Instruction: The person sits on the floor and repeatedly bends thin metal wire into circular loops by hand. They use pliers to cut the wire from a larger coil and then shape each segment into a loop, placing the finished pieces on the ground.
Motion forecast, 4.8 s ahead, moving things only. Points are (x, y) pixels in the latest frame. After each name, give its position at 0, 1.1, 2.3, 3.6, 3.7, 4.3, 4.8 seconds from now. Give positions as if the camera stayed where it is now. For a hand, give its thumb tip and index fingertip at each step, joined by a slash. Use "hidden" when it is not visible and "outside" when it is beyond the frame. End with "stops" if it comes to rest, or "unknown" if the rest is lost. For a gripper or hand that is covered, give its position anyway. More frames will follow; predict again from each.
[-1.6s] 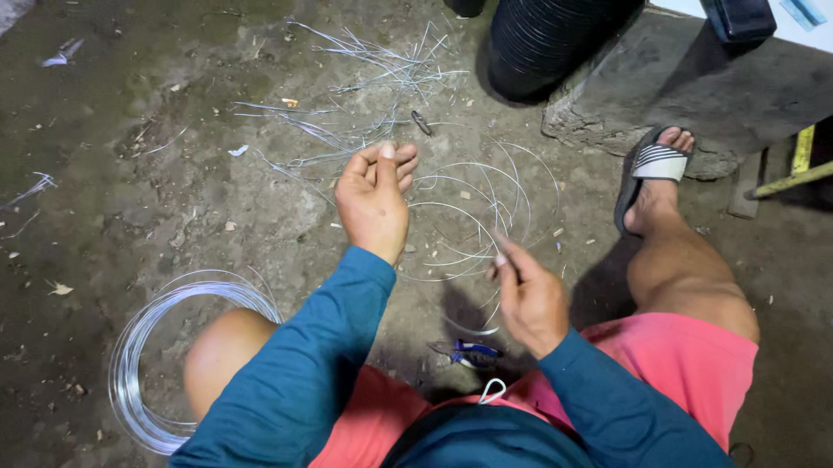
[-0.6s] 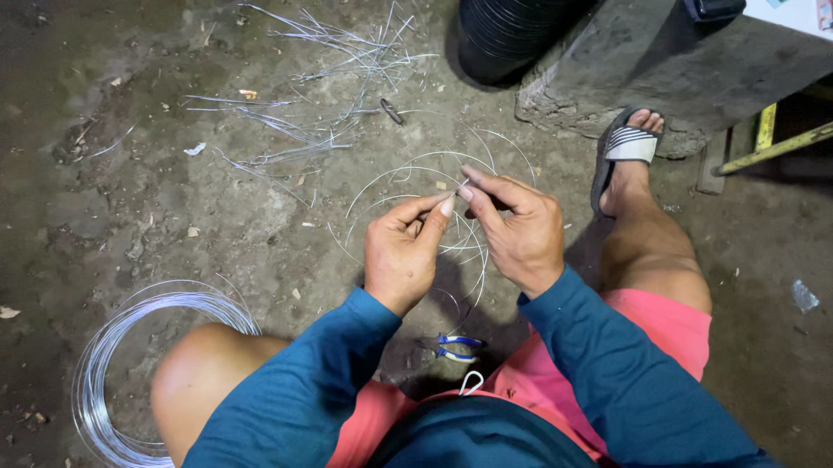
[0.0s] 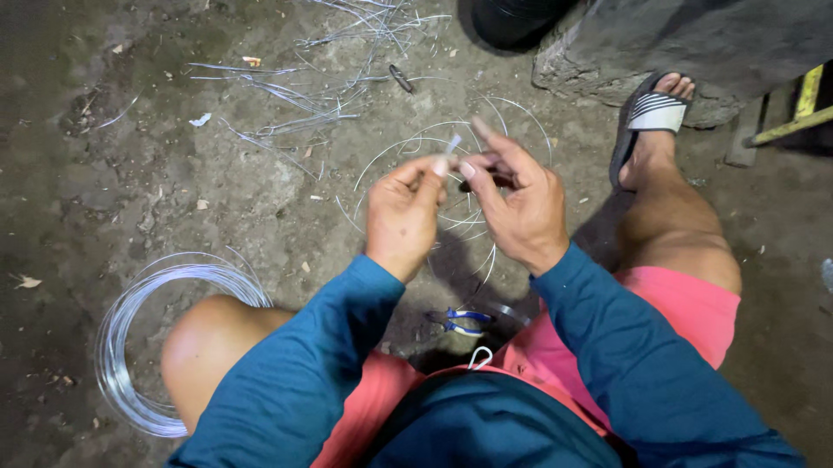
thin silver wire piece: (501, 309) (418, 183) (465, 149) (491, 202) (493, 203) (493, 211) (483, 183)
left hand: (443, 164)/(455, 160) (262, 102)/(288, 104) (306, 119)/(255, 71) (480, 202)/(478, 199) (482, 200)/(480, 198) (485, 211)/(480, 209) (497, 220)/(492, 236)
right hand: (465, 172)/(468, 139) (509, 202)/(513, 190) (527, 179)/(526, 183) (504, 210)/(494, 211) (503, 207)/(495, 211) (500, 214)/(502, 219) (529, 244)/(519, 213)

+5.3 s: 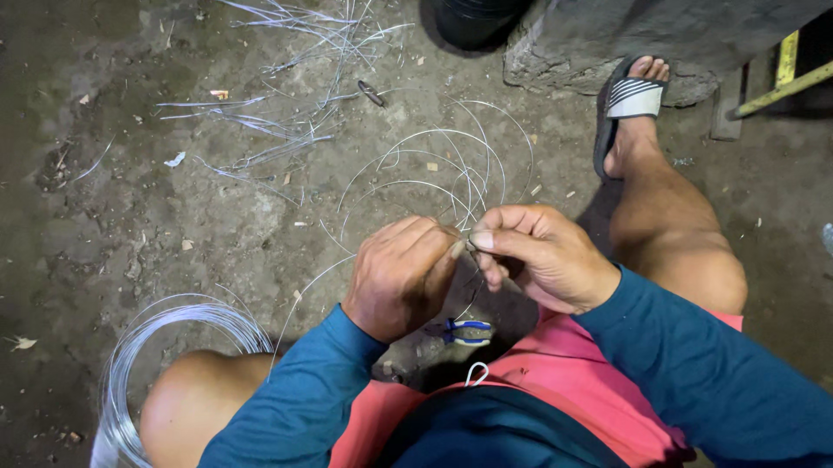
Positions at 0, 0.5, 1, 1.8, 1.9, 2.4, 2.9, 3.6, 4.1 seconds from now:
thin silver wire piece: hidden hidden hidden hidden hidden (381, 277) (441, 246) (443, 131) (306, 257)
left hand: (454, 253)/(451, 249) (454, 261)/(457, 280) (451, 253)/(445, 257) (448, 253)/(445, 261) (456, 251)/(458, 268) (454, 269)/(451, 271) (461, 228)/(450, 234) (252, 207)/(223, 183) (248, 183)/(179, 135)
right hand: (485, 238)/(481, 248) (474, 268)/(475, 259) (489, 251)/(476, 257) (471, 251)/(466, 254) (472, 253)/(473, 250) (472, 284)/(483, 279) (521, 177)/(525, 193) (633, 106)/(635, 138) (381, 261)/(377, 268)

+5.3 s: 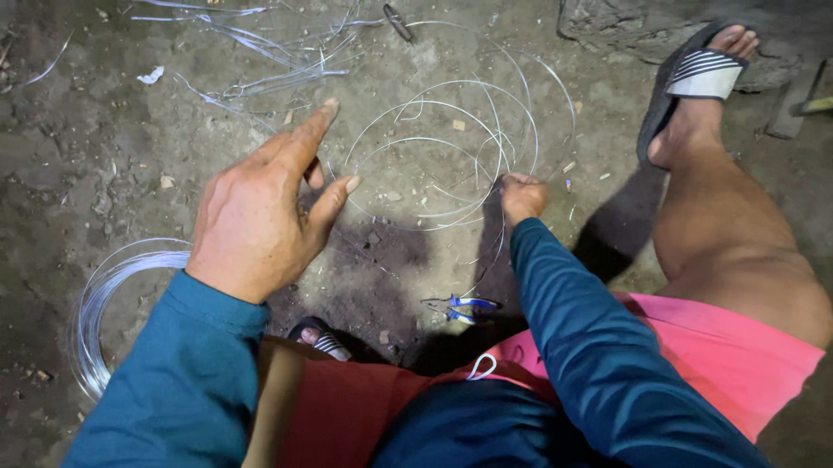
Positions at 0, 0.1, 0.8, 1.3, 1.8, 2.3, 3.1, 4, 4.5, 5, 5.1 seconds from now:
thin silver wire piece: (501, 156) (505, 160) (412, 150) (376, 179) (435, 315) (469, 369) (475, 328) (473, 327) (360, 250) (330, 254) (337, 239)
left hand: (347, 187)/(330, 111) (347, 187)/(331, 115) (388, 170)/(397, 181) (193, 129)/(195, 107) (288, 131)/(299, 104) (380, 161)/(392, 140) (426, 201)/(429, 186) (435, 203)/(454, 198) (330, 145)/(350, 148) (218, 132)/(245, 128) (160, 141)/(193, 139)
right hand: (502, 172)/(501, 169) (513, 167)/(516, 165) (462, 128)/(458, 123) (563, 124)/(555, 109) (504, 175)/(487, 151) (414, 250)/(399, 257) (475, 160)/(479, 132) (467, 171)/(463, 152) (374, 271)/(372, 252) (411, 249)/(411, 239) (434, 250)/(438, 237)

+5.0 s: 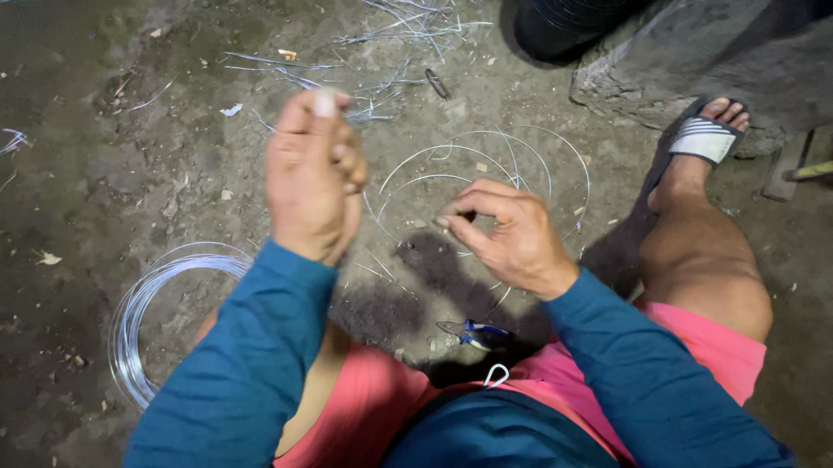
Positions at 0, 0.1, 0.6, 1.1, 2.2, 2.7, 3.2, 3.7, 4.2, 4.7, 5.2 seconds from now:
thin silver wire piece: (384, 214) (394, 197) (408, 193) (408, 191) (406, 146) (479, 206) (481, 206) (479, 221) (470, 201) (493, 244) (498, 215)
left hand: (324, 105)/(341, 106) (288, 103)/(309, 105) (236, 94)/(263, 113) (217, 90)/(247, 111) (472, 217)/(468, 186) (475, 206)/(475, 199) (470, 203)/(467, 198) (474, 223)/(461, 229) (481, 224)/(477, 247) (489, 248)/(480, 246) (499, 247)/(498, 263)
right hand: (446, 223)/(448, 215) (467, 220)/(472, 209) (515, 216)/(517, 203) (519, 217)/(524, 207) (495, 202)/(495, 205) (490, 216)/(484, 218) (497, 211)/(491, 216) (488, 222)/(486, 227) (500, 252)/(499, 236) (510, 240)/(496, 250) (530, 273)/(527, 247)

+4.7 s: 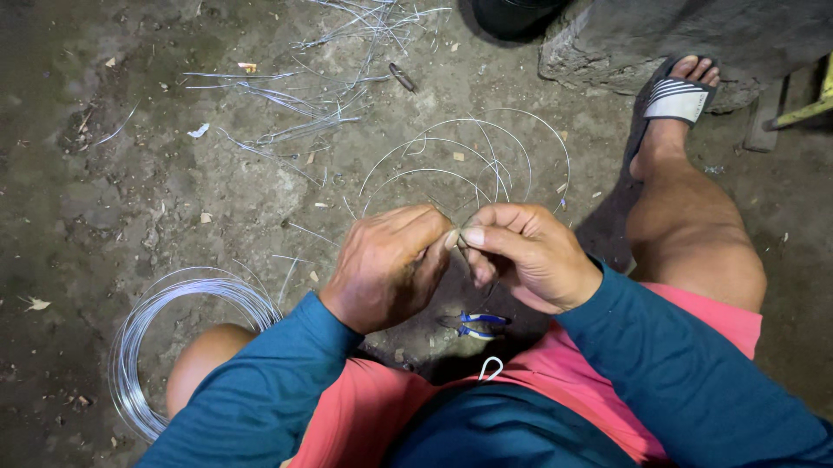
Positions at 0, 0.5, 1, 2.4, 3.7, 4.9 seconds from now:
thin silver wire piece: (456, 238) (455, 208) (472, 236) (478, 215) (402, 225) (364, 261)
left hand: (448, 243)/(438, 243) (461, 241)/(463, 257) (462, 252)/(460, 242) (462, 228)/(473, 206) (254, 209)/(233, 123) (346, 229)/(340, 169)
right hand: (475, 231)/(463, 242) (494, 263)/(486, 238) (492, 240)/(485, 244) (496, 226)/(496, 214) (430, 223)/(425, 231) (487, 204)/(497, 201)

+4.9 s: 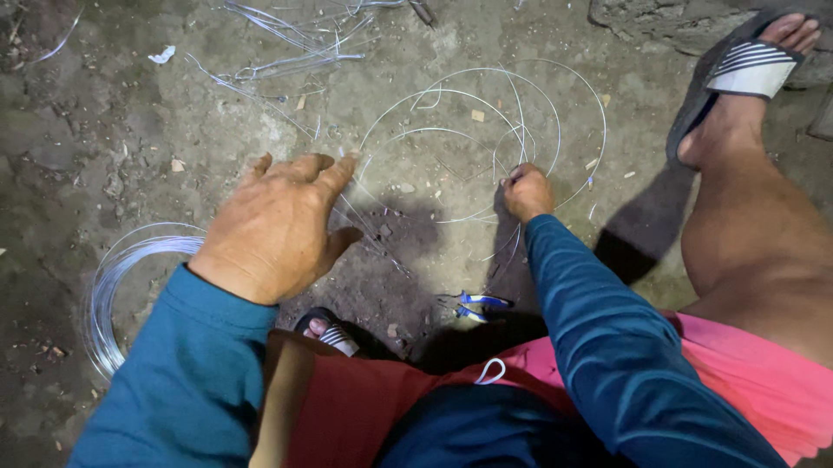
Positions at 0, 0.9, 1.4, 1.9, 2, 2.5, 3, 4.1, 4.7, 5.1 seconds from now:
thin silver wire piece: (523, 156) (464, 244) (407, 230) (424, 240) (426, 235) (446, 308) (462, 376) (487, 360) (482, 348) (409, 270)
left hand: (354, 235)/(349, 156) (379, 234)/(373, 167) (291, 96)/(286, 80) (224, 111)/(245, 89) (253, 128)/(244, 88) (312, 141)/(316, 97) (396, 158)/(415, 136) (472, 218)/(481, 210) (470, 218)/(477, 211) (403, 155)/(417, 156)
right hand: (504, 181)/(515, 177) (538, 154)/(545, 153) (460, 204)/(449, 192) (563, 163)/(570, 146) (585, 147)/(625, 105) (522, 202)/(509, 166) (438, 280)/(423, 274) (505, 199)/(527, 156) (503, 189)/(512, 149) (417, 275)/(404, 256)

